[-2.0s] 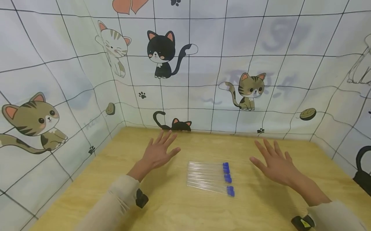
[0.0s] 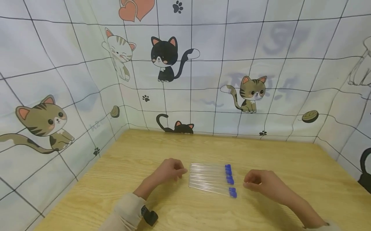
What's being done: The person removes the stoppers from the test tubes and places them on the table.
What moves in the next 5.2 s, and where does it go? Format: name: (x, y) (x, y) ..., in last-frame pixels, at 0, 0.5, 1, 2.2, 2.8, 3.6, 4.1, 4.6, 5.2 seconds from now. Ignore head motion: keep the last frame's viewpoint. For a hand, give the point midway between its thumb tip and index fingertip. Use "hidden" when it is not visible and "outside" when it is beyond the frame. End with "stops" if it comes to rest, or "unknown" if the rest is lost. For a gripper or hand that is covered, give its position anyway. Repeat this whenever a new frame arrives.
clear test tube with blue stopper: (213, 191) (213, 191) (213, 191) (213, 191) (212, 190) (214, 179) (215, 175) (216, 170) (217, 162)
left hand: (187, 173) (188, 182) (189, 186) (189, 188) (189, 189) (192, 177) (193, 173) (195, 167) (197, 160)
right hand: (246, 185) (243, 193) (240, 198) (237, 198) (236, 198) (239, 187) (240, 185) (238, 174) (237, 165)

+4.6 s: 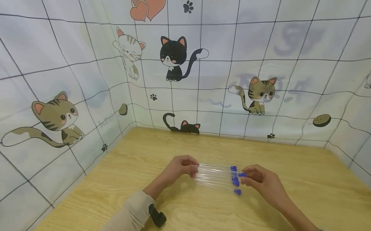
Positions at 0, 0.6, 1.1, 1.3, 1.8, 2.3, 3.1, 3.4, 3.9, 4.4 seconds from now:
clear test tube with blue stopper: (222, 171) (223, 163) (222, 154) (222, 151) (223, 152) (222, 153) (220, 155) (223, 153) stops
left hand: (200, 167) (203, 161) (202, 151) (201, 148) (203, 150) stops
right hand: (244, 176) (244, 167) (240, 158) (240, 155) (242, 155) (243, 156) (242, 160) (243, 156) stops

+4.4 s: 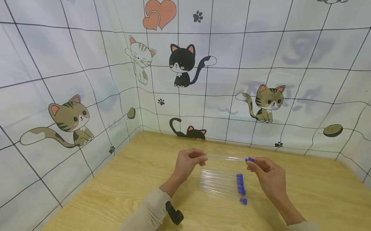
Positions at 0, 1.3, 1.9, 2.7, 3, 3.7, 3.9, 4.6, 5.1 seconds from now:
clear test tube with blue stopper: (230, 158) (227, 159) (226, 157) (225, 158) (224, 161) stops
right hand: (251, 162) (248, 164) (250, 163) (249, 160) (246, 164) (242, 166) (243, 166) (243, 165) (245, 164)

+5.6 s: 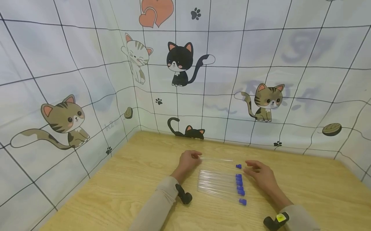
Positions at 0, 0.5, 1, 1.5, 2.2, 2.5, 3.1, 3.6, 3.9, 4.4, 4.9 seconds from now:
left hand: (204, 158) (205, 159) (205, 159) (205, 159) (205, 159) (203, 157) (200, 166) (202, 169) stops
right hand: (248, 165) (247, 166) (247, 166) (247, 166) (248, 166) (249, 168) (246, 174) stops

